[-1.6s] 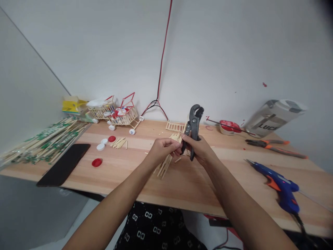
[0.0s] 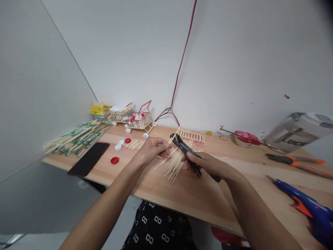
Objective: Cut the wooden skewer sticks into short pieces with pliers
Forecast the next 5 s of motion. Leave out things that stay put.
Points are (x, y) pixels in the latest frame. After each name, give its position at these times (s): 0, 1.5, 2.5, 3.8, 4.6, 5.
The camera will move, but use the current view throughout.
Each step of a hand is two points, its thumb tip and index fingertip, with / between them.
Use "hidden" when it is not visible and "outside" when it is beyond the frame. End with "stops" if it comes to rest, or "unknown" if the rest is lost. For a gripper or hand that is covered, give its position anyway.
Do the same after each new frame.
black cutting pliers: (187, 151) (180, 150) (175, 152) (179, 149) stops
left hand: (173, 145)/(170, 150) (164, 150)/(165, 151) (161, 152)/(160, 156) (162, 151)/(165, 152) (163, 148)/(165, 150) (165, 147)/(165, 150)
right hand: (187, 153)/(184, 163) (180, 156)/(189, 167) (174, 159)/(184, 169) (177, 158)/(186, 165) (176, 156)/(185, 167) (177, 155)/(184, 165)

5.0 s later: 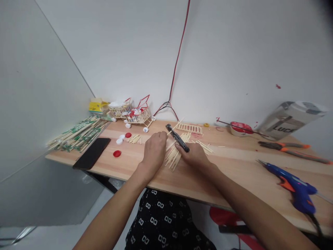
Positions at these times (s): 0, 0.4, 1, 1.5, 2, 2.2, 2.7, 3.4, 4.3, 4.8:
black cutting pliers: (178, 139) (180, 137) (211, 123) (208, 124) (205, 125) (204, 125) (203, 126) (186, 144) (200, 130) (199, 129)
wooden skewer stick: (173, 128) (168, 133) (170, 133) hidden hidden hidden (183, 136) (177, 145) (187, 143) (187, 142)
left hand: (165, 139)/(165, 141) (167, 136)/(167, 142) (172, 135)/(170, 137) (178, 147)/(178, 147) (176, 146)/(177, 146) (174, 147)/(175, 147) (185, 138)/(181, 142) (180, 139)/(179, 139) (190, 142)/(187, 146) (190, 141)/(188, 144)
right hand: (176, 145)/(183, 154) (178, 144)/(187, 154) (206, 123)/(201, 135) (202, 124)/(197, 135) (200, 125)/(196, 137) (197, 126)/(194, 136) (192, 131)/(192, 137) (183, 145)/(179, 140) (190, 132)/(190, 137) (189, 133)/(191, 138)

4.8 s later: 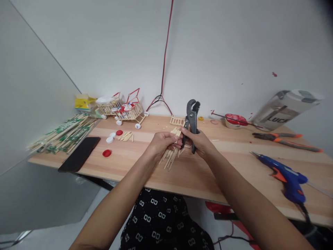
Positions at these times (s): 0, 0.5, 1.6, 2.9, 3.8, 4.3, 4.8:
black cutting pliers: (191, 124) (189, 124) (190, 123) (187, 124) (182, 121) (175, 136) (175, 138)
wooden skewer stick: (178, 138) (177, 138) (178, 140) (176, 140) (173, 135) (156, 126) (165, 127)
left hand: (181, 137)/(180, 140) (181, 137)/(180, 140) (176, 140)/(176, 141) (176, 144)/(176, 145) (174, 138)/(170, 139) (157, 132)/(154, 133) (159, 136)/(159, 138)
right hand: (181, 129)/(183, 133) (178, 133)/(182, 137) (178, 130)/(181, 136) (177, 132)/(180, 139) (178, 133)/(181, 138) (176, 137)/(178, 150) (175, 138)/(174, 149)

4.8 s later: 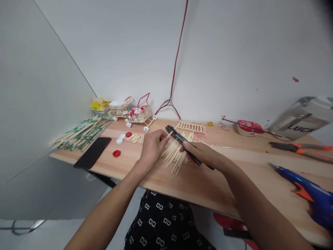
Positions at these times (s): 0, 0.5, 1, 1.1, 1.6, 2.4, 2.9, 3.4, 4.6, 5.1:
black cutting pliers: (183, 142) (179, 142) (179, 143) (178, 143) (175, 143) (177, 140) (176, 141) (186, 133) stops
wooden skewer stick: (173, 131) (171, 134) (170, 135) (169, 135) (166, 136) (168, 134) (165, 139) (156, 135) (132, 136) hidden
left hand: (167, 139)/(168, 142) (168, 141)/(167, 143) (169, 143)/(166, 144) (169, 143)/(166, 143) (166, 144)/(162, 144) (169, 142)/(166, 142) (167, 142)/(165, 141) (159, 138)/(157, 138) (130, 139)/(130, 140) (153, 130)/(154, 130)
right hand: (184, 142)/(182, 153) (180, 145)/(186, 157) (179, 147)/(190, 157) (178, 147)/(189, 158) (175, 148)/(183, 156) (177, 146)/(186, 153) (176, 146)/(186, 153) (186, 137)/(192, 149) (186, 138)/(190, 149) (187, 137)/(190, 148)

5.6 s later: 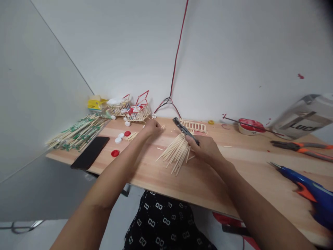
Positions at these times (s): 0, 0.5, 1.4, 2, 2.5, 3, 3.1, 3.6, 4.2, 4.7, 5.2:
black cutting pliers: (186, 131) (192, 127) (212, 121) (217, 121) (213, 121) (216, 122) (217, 120) (220, 121) (221, 120) (225, 119) (225, 119)
pile of bare wooden skewers: (176, 151) (176, 151) (176, 151) (176, 151) (176, 151) (176, 151) (176, 151) (183, 142) (181, 142) (191, 144) (191, 144)
short wooden stick piece: (160, 149) (160, 149) (161, 148) (189, 140) (130, 132) hidden hidden hidden hidden hidden hidden
right hand: (186, 137)/(192, 148) (193, 131)/(194, 143) (214, 119)/(204, 133) (220, 119)/(208, 131) (217, 119)/(206, 132) (221, 119)/(208, 131) (221, 118)/(209, 130) (225, 117)/(211, 129) (225, 117)/(211, 129) (230, 115)/(213, 128) (231, 114)/(213, 128)

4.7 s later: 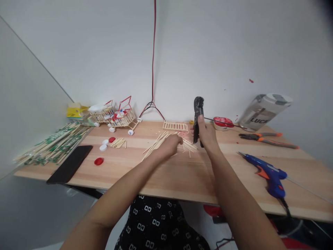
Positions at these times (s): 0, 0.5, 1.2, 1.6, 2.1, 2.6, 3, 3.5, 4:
left hand: (176, 146)/(182, 145) (192, 153)/(187, 149) (175, 157)/(179, 149) (173, 153)/(175, 153) (171, 152)/(174, 150) (174, 138)/(172, 140) (173, 155)/(173, 154) (176, 148)/(176, 150) (185, 157)/(186, 158)
right hand: (201, 116)/(190, 128) (201, 115)/(190, 128) (200, 116)/(190, 128) (198, 117)/(188, 130) (197, 117)/(188, 131) (197, 117)/(188, 132) (195, 118)/(188, 132) (195, 118)/(188, 131) (193, 120)/(187, 133)

